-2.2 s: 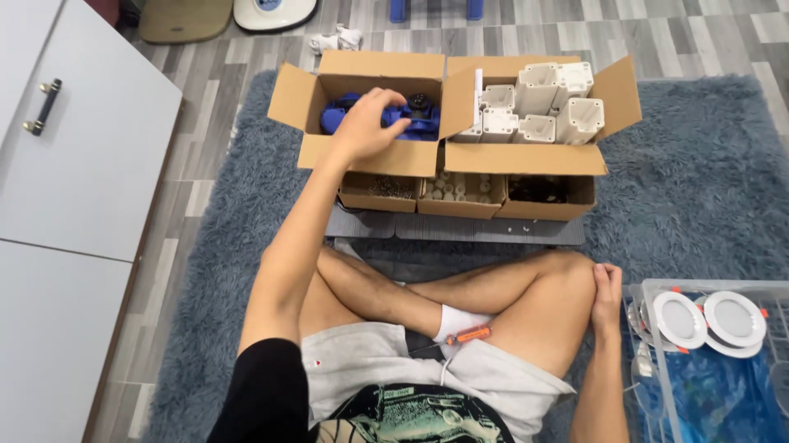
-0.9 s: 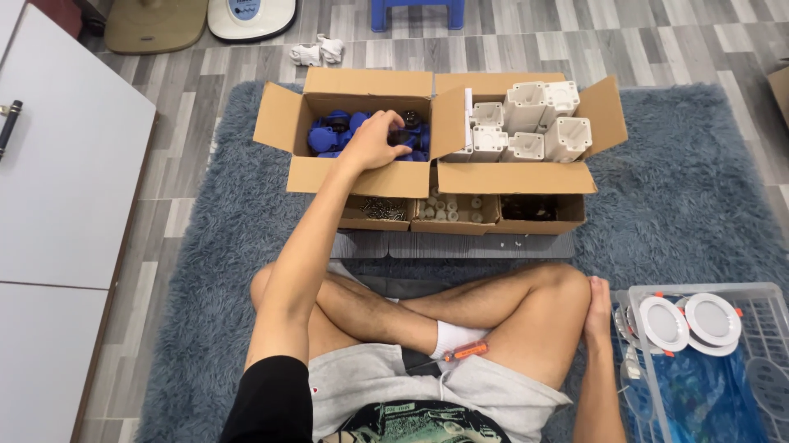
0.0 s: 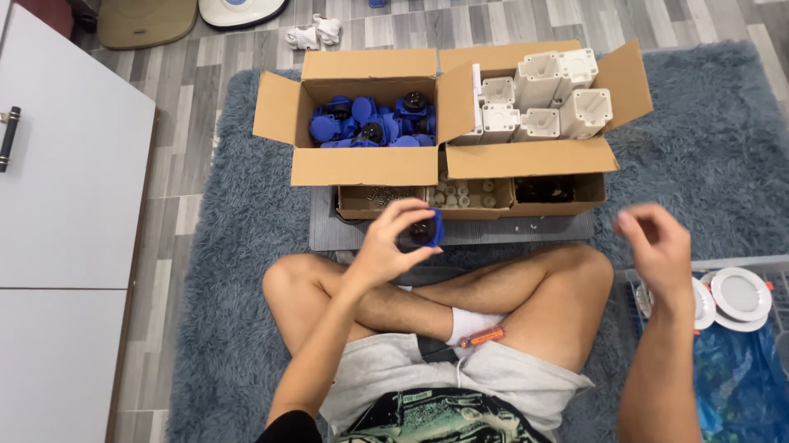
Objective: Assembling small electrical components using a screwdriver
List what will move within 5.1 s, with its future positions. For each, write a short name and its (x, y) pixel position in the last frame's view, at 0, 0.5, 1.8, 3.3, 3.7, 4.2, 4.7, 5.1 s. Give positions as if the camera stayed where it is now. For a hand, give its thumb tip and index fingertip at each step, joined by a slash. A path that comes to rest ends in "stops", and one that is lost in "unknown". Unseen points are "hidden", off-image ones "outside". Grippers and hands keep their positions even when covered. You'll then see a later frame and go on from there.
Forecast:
black rubber gasket: hidden hidden hidden (441, 285) (442, 285) (444, 289) (444, 290) (442, 264)
left hand: (437, 251)/(433, 214) (444, 257)/(442, 226) (445, 250)/(439, 225) (427, 288)/(427, 282) (429, 288)/(430, 285) (433, 291)/(435, 289) (433, 291)/(434, 290) (430, 274)/(434, 272)
right hand: (623, 221)/(623, 220) (524, 187)/(527, 194) (530, 191)/(540, 188) (456, 289)/(456, 281) (454, 294)/(452, 282) (452, 296)/(450, 291) (454, 295)/(454, 290) (456, 275)/(454, 273)

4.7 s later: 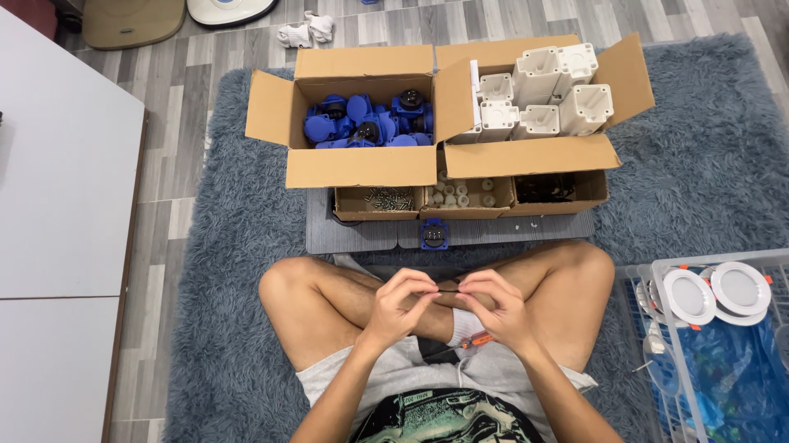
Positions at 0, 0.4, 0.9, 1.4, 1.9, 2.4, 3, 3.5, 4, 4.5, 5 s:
blue socket with black core: (434, 234) (434, 234) (434, 234) (434, 234) (434, 237) (436, 237) (434, 241) (442, 255) (446, 272) (448, 273) (443, 267)
black rubber gasket: (448, 290) (444, 264) (436, 245) (434, 244) (436, 243) (437, 244) (435, 246) (441, 258) (447, 271) stops
left hand: (436, 291)/(437, 291) (433, 274)/(437, 272) (424, 243)/(428, 242) (424, 243)/(428, 244) (426, 247)/(428, 247) (427, 250)/(428, 252) (443, 256)/(425, 228) (444, 267)/(430, 240) (447, 284)/(438, 260) (451, 292)/(433, 254) (452, 288)/(435, 251)
right hand: (457, 295)/(457, 290) (458, 275)/(456, 273) (449, 245)/(447, 242) (446, 243)/(445, 240) (446, 244)/(446, 244) (449, 248)/(448, 249) (449, 253)/(449, 252) (456, 242)/(454, 237) (459, 260)/(460, 260) stops

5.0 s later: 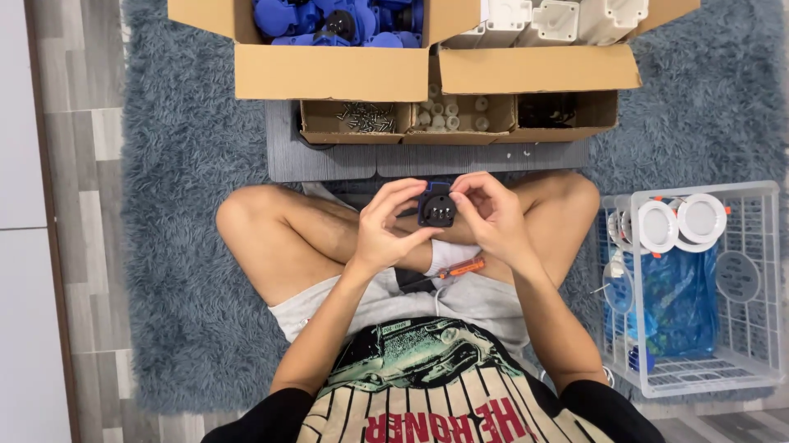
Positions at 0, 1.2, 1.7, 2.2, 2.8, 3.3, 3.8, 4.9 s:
blue socket with black core: (436, 208) (404, 222) (399, 232) (407, 237) (416, 256) (447, 271) (447, 262) (388, 241)
black rubber gasket: (435, 208) (401, 222) (402, 233) (408, 238) hidden hidden hidden hidden
white plastic housing: hidden outside (514, 196) (452, 239) (443, 262) (463, 273) (461, 264) (405, 237)
left hand: (442, 229)/(425, 187) (414, 242)/(402, 204) (405, 253)/(401, 211) (411, 268)/(401, 210) (421, 281)/(416, 235) (444, 296)/(457, 261) (445, 289)/(452, 249) (396, 232)/(408, 217)
right hand: (453, 196)/(455, 194) outside (493, 224)/(510, 217) (464, 270)/(460, 213) (427, 287)/(443, 242) (438, 287)/(445, 242) (437, 281)/(453, 238) (454, 140)/(465, 122)

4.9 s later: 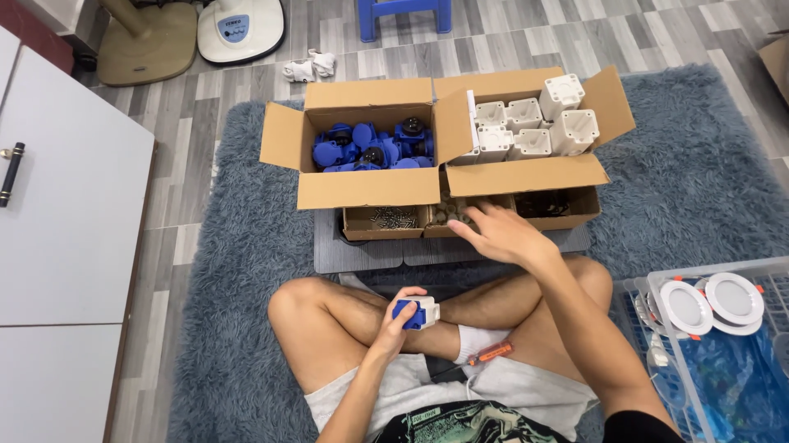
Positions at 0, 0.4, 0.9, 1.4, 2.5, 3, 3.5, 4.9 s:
blue socket with black core: (409, 314) (408, 311) (408, 311) (412, 310) (414, 318) (424, 323) (449, 334) (434, 239)
white plastic housing: (424, 310) (420, 305) (422, 305) (425, 302) (426, 310) (432, 312) (447, 316) (435, 250)
orange-handled screwdriver: (489, 353) (489, 353) (489, 353) (489, 353) (489, 353) (489, 353) (489, 353) (505, 379)
left hand: (415, 304)/(425, 292) (415, 300)/(417, 291) (416, 300)/(420, 291) (419, 298)/(422, 289) (421, 311)/(424, 297) (435, 322)/(434, 300) (470, 338)/(452, 304) (446, 257)/(412, 234)
right hand: (452, 222)/(464, 213) (438, 206)/(454, 205) (428, 187)/(463, 210) (442, 206)/(460, 208) (447, 326)/(441, 314) (452, 331)/(449, 321) (463, 307)/(454, 313) (484, 371)/(482, 350)

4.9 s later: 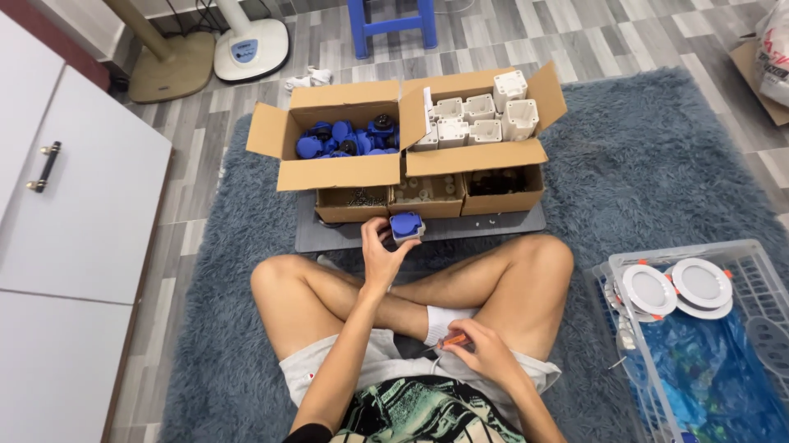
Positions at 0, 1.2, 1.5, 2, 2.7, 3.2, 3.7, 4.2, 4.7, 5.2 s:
orange-handled screwdriver: (454, 341) (442, 353) (468, 285) (388, 183) (406, 179) (440, 192) (454, 215) (460, 225) (456, 230) (457, 212)
small metal screw: hidden hidden hidden hidden hidden (357, 199) (370, 230) (373, 241) (375, 245) (375, 256)
left hand: (418, 241)/(386, 220) (430, 324)/(409, 318) (424, 324)/(418, 311) (423, 327)/(421, 312) (400, 285)/(397, 268) (356, 201)/(352, 178) (365, 231)/(365, 221) (370, 245)/(368, 238) (370, 249)/(369, 242) (399, 271)/(392, 241)
right hand: (452, 348)/(451, 329) (448, 365)/(449, 339) (472, 284)/(488, 260) (385, 193)/(394, 176) (410, 181)/(425, 167) (453, 191)/(474, 178) (470, 214)/(490, 199) (478, 226)/(496, 213) (471, 235)/(493, 220) (472, 214)/(492, 174)

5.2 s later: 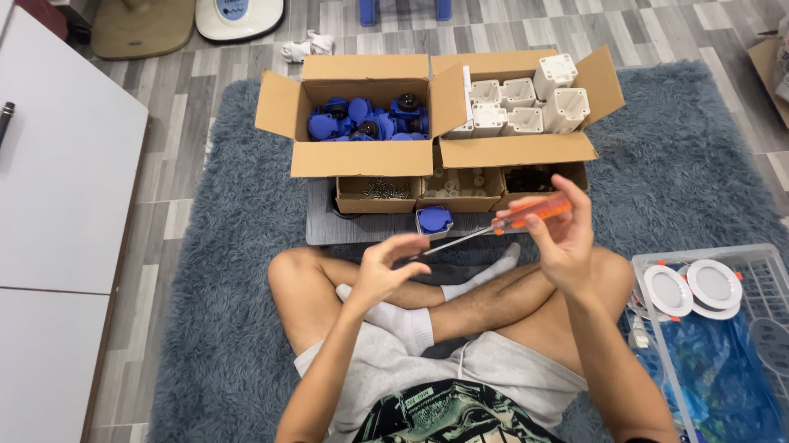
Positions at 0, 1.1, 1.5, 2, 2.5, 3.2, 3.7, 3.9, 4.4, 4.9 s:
orange-handled screwdriver: (523, 215) (499, 146) (486, 147) (465, 151) (461, 154) (458, 159) (457, 160) (462, 157) (456, 166) (456, 166)
small metal screw: (417, 257) (445, 205) (443, 198) hidden hidden hidden hidden hidden hidden hidden
left hand: (432, 270)/(424, 237) (445, 236)/(437, 216) stops
right hand: (529, 215)/(560, 174) (495, 147)/(508, 103) (481, 148)/(493, 106) (468, 157)/(461, 110) (441, 156)/(445, 112) (437, 165)/(435, 126) (449, 172)/(427, 130) (436, 161)/(435, 127) (466, 173)/(433, 125) (430, 167)/(435, 128)

